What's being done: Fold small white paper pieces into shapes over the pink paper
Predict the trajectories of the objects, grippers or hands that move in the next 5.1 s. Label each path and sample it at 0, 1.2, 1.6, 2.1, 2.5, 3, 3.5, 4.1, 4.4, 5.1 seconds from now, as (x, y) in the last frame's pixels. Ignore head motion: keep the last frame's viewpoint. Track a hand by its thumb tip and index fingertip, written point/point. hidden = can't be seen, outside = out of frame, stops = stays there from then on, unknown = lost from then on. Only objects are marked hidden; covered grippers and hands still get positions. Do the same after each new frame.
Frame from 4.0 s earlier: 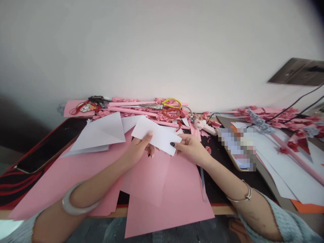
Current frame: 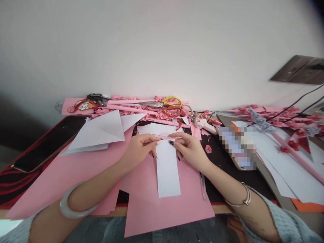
small white paper strip: (168, 168) (170, 159) (171, 160) (172, 165) (172, 166) (171, 168) stops
left hand: (160, 142)/(162, 143) (166, 148)/(158, 154) (161, 148)/(154, 157) (159, 160)/(161, 158) (158, 158)/(161, 156) (156, 152)/(159, 148) (155, 152)/(157, 149) (153, 153)/(157, 153) (153, 151)/(159, 150) (154, 152)/(159, 150)
right hand: (173, 142)/(170, 141) (172, 139)/(173, 146) (173, 141)/(175, 149) (175, 146)/(173, 153) (170, 152)/(162, 145) (170, 155)/(161, 149) (170, 157)/(160, 150) (170, 158)/(160, 152) stops

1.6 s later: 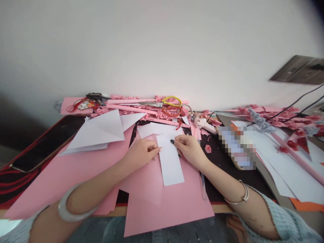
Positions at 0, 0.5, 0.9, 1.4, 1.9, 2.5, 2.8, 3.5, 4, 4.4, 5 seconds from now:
small white paper strip: (171, 160) (172, 164) (172, 166) (171, 167) (172, 169) stops
left hand: (161, 148)/(154, 157) (159, 159)/(161, 158) (158, 158)/(161, 155) (156, 152)/(159, 148) (155, 151)/(157, 148) (153, 152)/(157, 152) (153, 151)/(159, 150) (154, 152)/(159, 149) (154, 152)/(160, 146) (153, 152)/(160, 146) (154, 155)/(159, 150)
right hand: (173, 141)/(175, 148) (175, 145)/(173, 152) (170, 152)/(162, 145) (170, 155)/(161, 149) (170, 156)/(160, 150) (170, 157)/(160, 151) stops

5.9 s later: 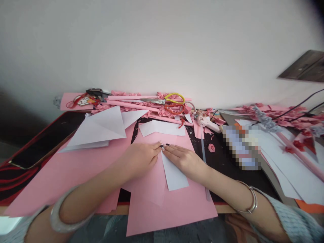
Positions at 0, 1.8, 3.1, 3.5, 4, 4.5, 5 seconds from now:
small white paper strip: (174, 170) (173, 170) (175, 169) (175, 169) (175, 163) (172, 157) (168, 157)
left hand: (156, 154)/(164, 147) (155, 154)/(161, 153) (154, 156)/(159, 154) (158, 155)/(162, 154) (162, 147)/(166, 134) (166, 144)/(162, 124) (168, 146)/(167, 132)
right hand: (171, 157)/(163, 151) (182, 166)/(171, 154) (189, 165)/(176, 154) (178, 149)/(180, 149) (177, 146)/(177, 151) (178, 144)/(176, 139) (175, 146)/(172, 138)

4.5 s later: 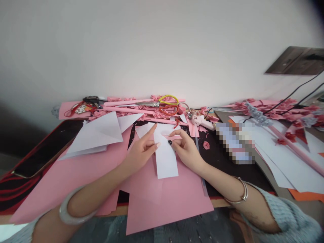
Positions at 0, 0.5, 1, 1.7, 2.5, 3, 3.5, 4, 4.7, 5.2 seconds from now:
small white paper strip: (166, 157) (162, 156) (163, 152) (166, 156) (165, 159) (165, 161) (163, 161) (163, 164) (164, 165) (168, 166)
left hand: (160, 144)/(155, 126) (161, 146)/(161, 132) (161, 147)/(162, 133) (162, 149)/(167, 146) (163, 151)/(164, 153) (163, 151)/(164, 154) (162, 149)/(164, 153) (163, 152)/(165, 156) (164, 154)/(166, 158) (165, 154)/(161, 161)
right hand: (171, 143)/(170, 139) (169, 145)/(165, 138) (169, 146)/(166, 137) (169, 145)/(168, 142) (168, 147)/(168, 146) (167, 147)/(169, 147) (167, 150)/(169, 148) (169, 147)/(175, 156) (169, 150)/(173, 158) (170, 149)/(172, 155)

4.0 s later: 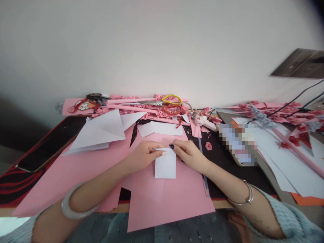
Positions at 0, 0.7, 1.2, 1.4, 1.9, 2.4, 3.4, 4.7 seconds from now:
small white paper strip: (166, 163) (166, 165) (170, 165) (170, 166) (169, 166) (170, 161) (168, 160) (163, 154)
left hand: (166, 151)/(167, 155) (167, 153)/(168, 157) (167, 153)/(163, 160) (167, 154)/(162, 160) (165, 151)/(166, 157) (163, 147)/(164, 152) (162, 147)/(166, 149) (158, 143)/(161, 145)
right hand: (171, 146)/(177, 156) (171, 149)/(176, 157) (172, 148)/(174, 155) (172, 148)/(174, 155) (172, 149)/(174, 157) (174, 146)/(176, 153) (172, 148)/(172, 153) (180, 141)/(177, 146)

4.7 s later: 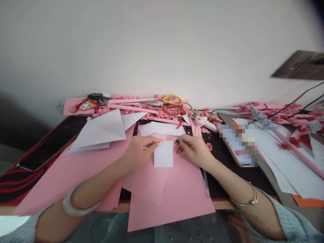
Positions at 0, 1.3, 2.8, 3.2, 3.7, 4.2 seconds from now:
small white paper strip: (164, 155) (166, 155) (168, 156) (169, 156) (171, 158) (167, 159)
left hand: (159, 143)/(162, 145) (160, 140)/(160, 126) (163, 144)/(162, 131) (162, 143)/(165, 140) (161, 143)/(164, 141) (164, 148)/(164, 143)
right hand: (181, 142)/(178, 146) (174, 150)/(167, 137) (173, 146)/(165, 136) (175, 145)/(167, 136) (177, 145)/(171, 140) (172, 148)/(169, 147)

